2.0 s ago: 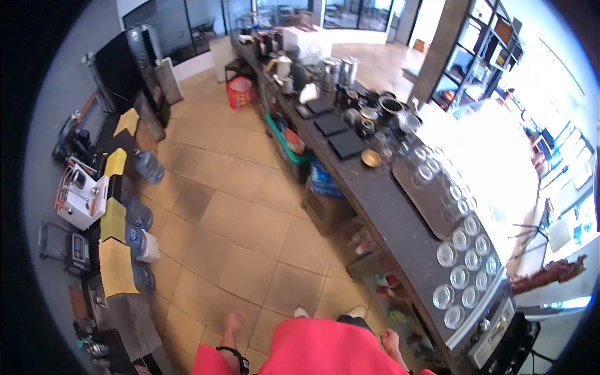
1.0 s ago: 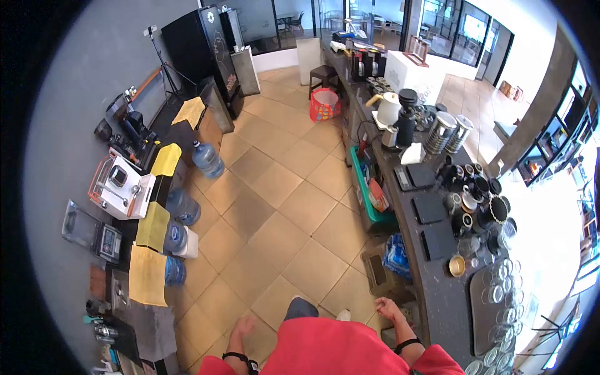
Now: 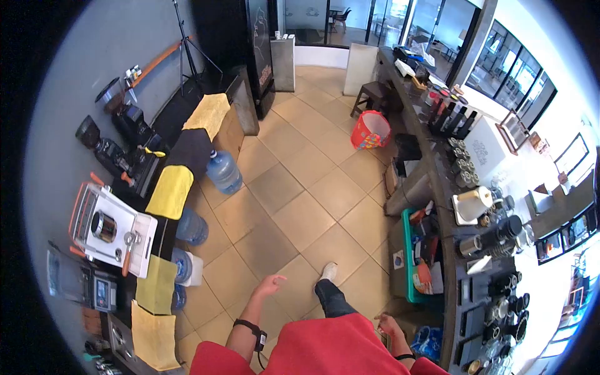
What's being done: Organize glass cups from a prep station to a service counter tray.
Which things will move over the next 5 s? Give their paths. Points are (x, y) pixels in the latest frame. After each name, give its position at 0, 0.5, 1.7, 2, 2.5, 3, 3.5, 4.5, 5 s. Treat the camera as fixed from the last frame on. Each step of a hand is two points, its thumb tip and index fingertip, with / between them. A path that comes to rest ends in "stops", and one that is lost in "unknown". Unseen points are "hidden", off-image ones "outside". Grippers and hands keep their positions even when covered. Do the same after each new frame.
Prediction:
left hand: (277, 284)/(285, 277) (244, 239)/(246, 240) (312, 108)/(312, 111) (335, 89)/(333, 91) (385, 70)/(386, 67) (398, 71)/(395, 63) (395, 72)/(392, 63) (354, 99)/(356, 100) (354, 106)/(354, 108)
right hand: (379, 321)/(374, 316) (380, 238)/(373, 234) (386, 157)/(383, 156) (398, 113)/(397, 113) (396, 81)/(397, 82) (401, 79)/(405, 82) (399, 81)/(401, 81) (372, 119)/(374, 123) (377, 129)/(381, 130)

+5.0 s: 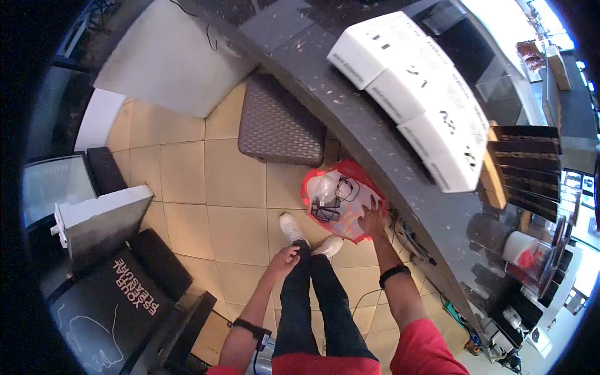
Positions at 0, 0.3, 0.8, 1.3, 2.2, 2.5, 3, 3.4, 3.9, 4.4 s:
red patterned tote bag: (342, 201) (343, 199) (342, 198) (342, 202) (357, 179) (350, 166) (358, 171) stops
dark brown woven plastic stool: (281, 124) (281, 124) (281, 124) (281, 124) (281, 124) (281, 124) (275, 116) (248, 109) (232, 95) (240, 100)
left hand: (298, 258)/(297, 248) (279, 267)/(277, 258) (269, 276)/(268, 268) (270, 276)/(270, 267) (267, 277)/(266, 268) (265, 275)/(264, 266) (255, 273)/(255, 263) (250, 273)/(249, 262) (249, 272)/(248, 261) (252, 242)/(257, 230)
right hand: (360, 213)/(364, 198) (363, 202)/(369, 187) (358, 188)/(364, 172) (376, 169)/(381, 159) (388, 179)/(394, 172) (355, 153)/(356, 149) (308, 139)/(335, 125) (263, 137)/(282, 122) (242, 132)/(265, 113) (359, 255)/(360, 246)

